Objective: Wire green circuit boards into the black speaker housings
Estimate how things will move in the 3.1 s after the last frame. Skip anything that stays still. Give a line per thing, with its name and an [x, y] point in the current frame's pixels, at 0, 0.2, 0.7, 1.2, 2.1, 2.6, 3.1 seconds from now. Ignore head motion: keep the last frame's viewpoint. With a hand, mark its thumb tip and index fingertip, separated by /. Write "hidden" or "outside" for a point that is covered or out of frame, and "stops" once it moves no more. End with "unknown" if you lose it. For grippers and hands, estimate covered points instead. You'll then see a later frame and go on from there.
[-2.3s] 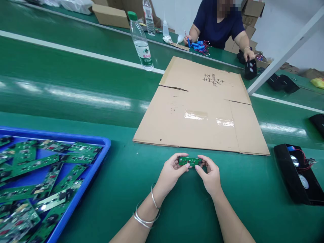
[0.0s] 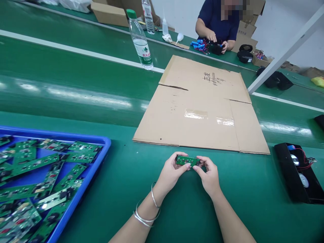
left hand: [191, 163]/[187, 157] [191, 163]/[187, 156] [191, 160]/[188, 165] stops
right hand: [195, 165]/[195, 159] [194, 165]/[195, 158] [201, 161]/[198, 177] [204, 160]/[200, 176] [198, 162]/[199, 177] [199, 162]/[202, 177] [199, 163]/[201, 178]

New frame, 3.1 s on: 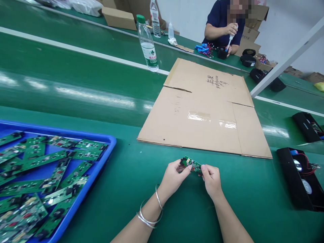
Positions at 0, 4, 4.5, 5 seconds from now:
green circuit board: [192, 165] hidden hidden [180, 140]
black speaker housing: hidden [214, 86] [212, 84] [204, 111]
right hand: [202, 164]/[203, 180] [201, 143]/[201, 140] [210, 102]/[206, 97] [206, 125]/[203, 123]

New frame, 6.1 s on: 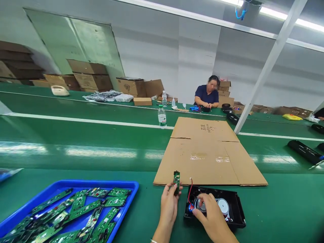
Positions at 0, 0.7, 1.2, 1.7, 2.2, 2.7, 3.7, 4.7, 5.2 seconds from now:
green circuit board: [176, 183] [172, 210] [173, 216] [175, 219] [189, 232] [201, 212] [203, 213] [206, 215] [198, 213]
left hand: [179, 183]/[175, 181] [177, 213]/[176, 207] [185, 222]/[180, 215] [183, 222]/[182, 219] [190, 229]/[189, 226] [202, 213]/[203, 212] [201, 212]/[206, 212] [204, 215]/[209, 223] [198, 215]/[202, 218]
right hand: [193, 213]/[194, 202] [187, 205]/[179, 207] [184, 211]/[176, 213] [183, 212]/[175, 219] [219, 202]/[217, 204] [218, 207]/[214, 209] [211, 213]/[207, 217] [210, 215]/[206, 214] [208, 209]/[207, 210]

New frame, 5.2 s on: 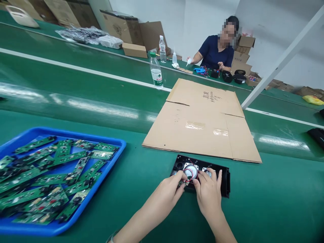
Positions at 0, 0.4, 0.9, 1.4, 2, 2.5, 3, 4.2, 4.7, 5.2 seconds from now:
green circuit board: [183, 182] [184, 178] [189, 175] [188, 177] [191, 179] [192, 184] [191, 181] [191, 180] [220, 168] [288, 187]
black speaker housing: [200, 175] [200, 175] [200, 175] [200, 175] [200, 175] [200, 175] [200, 175] [202, 179] [230, 174] [295, 197]
left hand: [184, 183]/[187, 186] [186, 179]/[189, 177] [189, 176]/[191, 174] [188, 175]/[191, 174] [189, 179]/[194, 180] [190, 186]/[196, 190] [191, 184]/[196, 184] [191, 177]/[188, 176] unknown
right hand: [195, 178]/[194, 178] [205, 180]/[201, 177] [202, 181]/[198, 176] [198, 182]/[192, 180] [198, 182]/[193, 184] [198, 182]/[194, 176] [202, 180]/[199, 173] [190, 200]/[197, 180] [230, 194]/[241, 169] [293, 194]/[313, 199]

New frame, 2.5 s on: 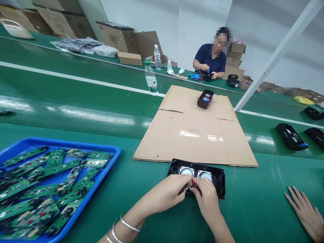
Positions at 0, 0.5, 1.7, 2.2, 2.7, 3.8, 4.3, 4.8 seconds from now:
green circuit board: [187, 187] [186, 184] [186, 183] [216, 170] [283, 185] hidden hidden hidden
black speaker housing: [196, 179] [196, 179] [195, 180] [223, 175] [288, 194] hidden hidden hidden
black speaker housing: [205, 99] [205, 99] [205, 99] [205, 99] [205, 99] [205, 99] [205, 99] [198, 118]
left hand: [184, 190]/[191, 193] [186, 187]/[191, 187] [185, 180]/[183, 180] unknown
right hand: [193, 185]/[190, 179] [197, 183]/[194, 176] [185, 203]/[192, 183] [227, 195]/[236, 170] [288, 192]/[306, 195] [198, 113]/[200, 111] [202, 108]/[204, 107] [203, 120]/[199, 117]

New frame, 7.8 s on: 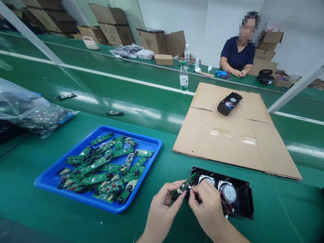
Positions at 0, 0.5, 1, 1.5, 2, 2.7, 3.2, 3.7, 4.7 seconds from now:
green circuit board: [184, 186] [184, 189] [184, 191] [187, 216] [204, 197] [205, 192] [208, 198] [206, 198] [206, 189]
left hand: [184, 192]/[182, 190] [184, 197]/[182, 196] [183, 199]/[184, 199] [192, 220]/[192, 199] [208, 202]/[207, 190] [208, 198]/[208, 182] [208, 201]/[218, 195] [212, 201]/[217, 197] [210, 192]/[208, 185]
right hand: [194, 188]/[190, 197] [194, 190]/[189, 199] [193, 191]/[186, 195] [223, 204]/[214, 199] [223, 197]/[217, 197] [215, 196]/[210, 202] [214, 198]/[210, 193] [215, 197]/[210, 192] [223, 197]/[217, 200]

